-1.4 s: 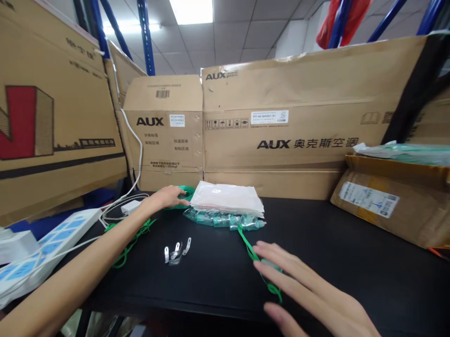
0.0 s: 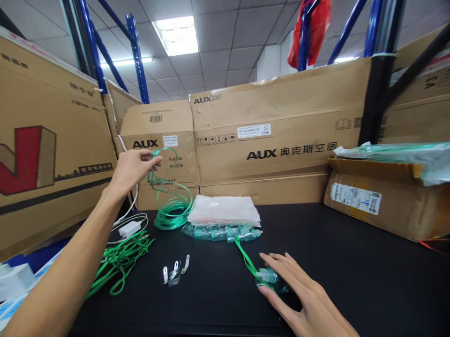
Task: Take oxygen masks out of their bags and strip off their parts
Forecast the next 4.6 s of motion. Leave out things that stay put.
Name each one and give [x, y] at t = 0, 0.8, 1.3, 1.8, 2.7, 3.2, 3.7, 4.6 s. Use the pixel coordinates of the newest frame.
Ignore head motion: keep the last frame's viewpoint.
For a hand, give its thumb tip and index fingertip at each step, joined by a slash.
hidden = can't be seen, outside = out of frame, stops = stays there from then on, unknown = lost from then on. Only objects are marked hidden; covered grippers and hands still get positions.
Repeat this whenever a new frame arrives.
green oxygen tubing: [167, 183] [165, 187] [166, 185] [173, 191] [177, 198] [169, 160] [180, 171] [163, 185]
left hand: [163, 159]/[160, 165] [155, 163]/[153, 163] [158, 160]/[155, 156] [167, 171]/[165, 170] [164, 192]/[163, 195] [160, 194]/[158, 193] [165, 205]/[163, 206] [160, 166]/[158, 170]
right hand: [265, 286]/[259, 255] [264, 287]/[259, 253] [215, 230]/[210, 228] [178, 208]/[182, 205] [185, 193]/[189, 193] [181, 148]/[182, 149] [190, 154]/[190, 155] [180, 184]/[181, 185]

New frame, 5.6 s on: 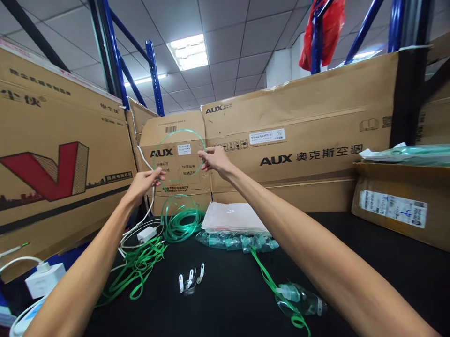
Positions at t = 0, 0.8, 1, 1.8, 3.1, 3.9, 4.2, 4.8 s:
green oxygen tubing: [180, 168] [193, 163] [204, 168] [177, 193] [178, 182] [178, 186] [174, 172] [179, 186]
left hand: [164, 170]/[165, 174] [181, 182]/[183, 186] [201, 213]/[198, 206] [166, 170]/[164, 177] [159, 168]/[159, 170] [158, 172]/[159, 174] [143, 157]/[145, 159] [153, 170]/[154, 172]
right hand: [193, 154]/[194, 154] [186, 165]/[188, 164] [188, 160]/[190, 159] [195, 182]/[198, 181] [197, 159]/[199, 159] [204, 196]/[206, 196] [194, 156]/[194, 157] [204, 175]/[207, 173]

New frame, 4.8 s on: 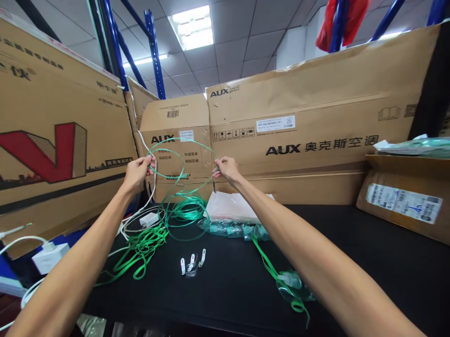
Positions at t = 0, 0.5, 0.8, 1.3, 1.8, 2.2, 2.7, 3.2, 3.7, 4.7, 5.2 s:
green oxygen tubing: [181, 173] [179, 176] [172, 175] [206, 146] [213, 137] [221, 122] [243, 112] [215, 119] [235, 188] [260, 264] [275, 282]
oxygen mask with green strap: [294, 285] [294, 285] [294, 285] [294, 285] [294, 285] [294, 285] [294, 285] [294, 285] [294, 285] [272, 287] [354, 299]
left hand: [154, 156]/[155, 158] [160, 153]/[161, 155] [150, 149]/[151, 151] [169, 175]/[168, 174] [187, 195]/[186, 190] [191, 193]/[192, 186] [199, 167]/[197, 166] [170, 109]/[175, 117] [213, 115]/[225, 116] [228, 203]/[228, 197] [217, 199]/[218, 195]
right hand: [207, 163]/[210, 161] [186, 198]/[189, 193] [189, 177]/[190, 177] [236, 97]/[231, 109] [249, 81]/[246, 100] [280, 66]/[264, 85] [364, 39]/[340, 43] [287, 110]/[282, 121] [283, 188]/[275, 194] [286, 295]/[273, 259] [342, 268]/[334, 282]

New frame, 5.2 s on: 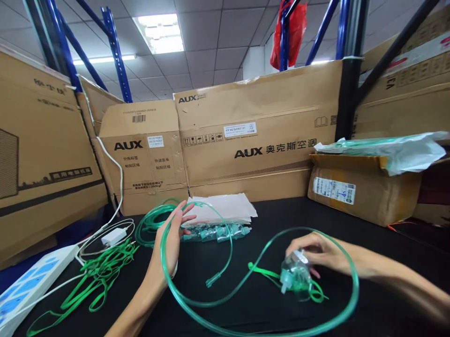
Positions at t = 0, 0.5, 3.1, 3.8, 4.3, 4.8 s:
green oxygen tubing: [239, 276] [223, 276] [226, 282] [225, 257] [233, 269] [244, 307]
oxygen mask with green strap: [296, 275] [296, 234] [300, 235] stops
left hand: [183, 204]/[187, 200] [203, 234]/[208, 224] [192, 211]/[199, 197] [214, 205]/[214, 204] [228, 276]/[231, 283] [193, 306]/[217, 336]
right hand: [289, 251]/[287, 264] [303, 239]/[291, 231] unknown

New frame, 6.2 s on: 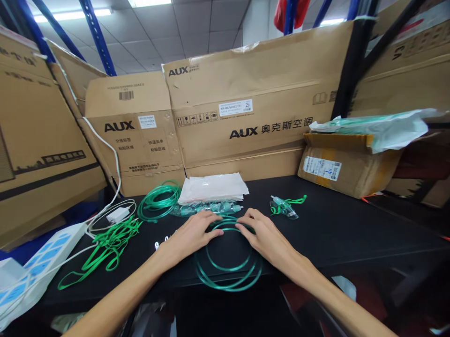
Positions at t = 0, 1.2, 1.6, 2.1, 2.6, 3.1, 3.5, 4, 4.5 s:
green oxygen tubing: [228, 255] [224, 252] [223, 253] [227, 258] [212, 254] stops
oxygen mask with green strap: [284, 207] [284, 207] [284, 207] [284, 207] [284, 207] [281, 204] [281, 207] [259, 219] [244, 250]
left hand: [223, 229]/[225, 220] [209, 264]/[213, 259] [192, 249]/[198, 247] [198, 266]/[207, 262] [220, 272]/[222, 273] [222, 272]/[227, 272] [217, 268]/[229, 268] [218, 269]/[228, 267] [215, 260]/[224, 255]
right hand: [238, 223]/[233, 225] [247, 251]/[243, 254] [211, 251]/[201, 248] [211, 246]/[204, 241] [211, 237]/[209, 235] [275, 200]/[279, 198] [275, 208]/[279, 201] [255, 225]/[253, 208] [244, 257]/[234, 237]

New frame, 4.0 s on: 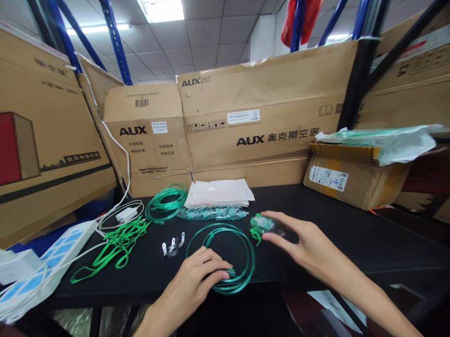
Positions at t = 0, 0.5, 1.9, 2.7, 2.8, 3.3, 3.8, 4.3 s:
green oxygen tubing: [221, 257] [221, 258] [220, 260] [220, 258] [220, 258] [220, 255] [218, 253] [218, 249]
oxygen mask with green strap: [267, 226] [252, 255] [248, 263] [247, 266] [247, 265] [247, 264] [241, 261] [239, 260]
left hand: [226, 272]/[236, 271] [223, 263]/[232, 259] [224, 263]/[228, 262] [223, 261]/[228, 266] [224, 261]/[228, 265] [225, 262]/[230, 266] [225, 264]/[229, 267] [227, 263]/[233, 263]
right hand: [264, 231]/[261, 214] [253, 262]/[242, 242] [238, 273]/[234, 256] [238, 276]/[234, 259] [238, 273]/[234, 259] [239, 275]/[234, 253] [243, 270]/[234, 251] [244, 273]/[234, 250]

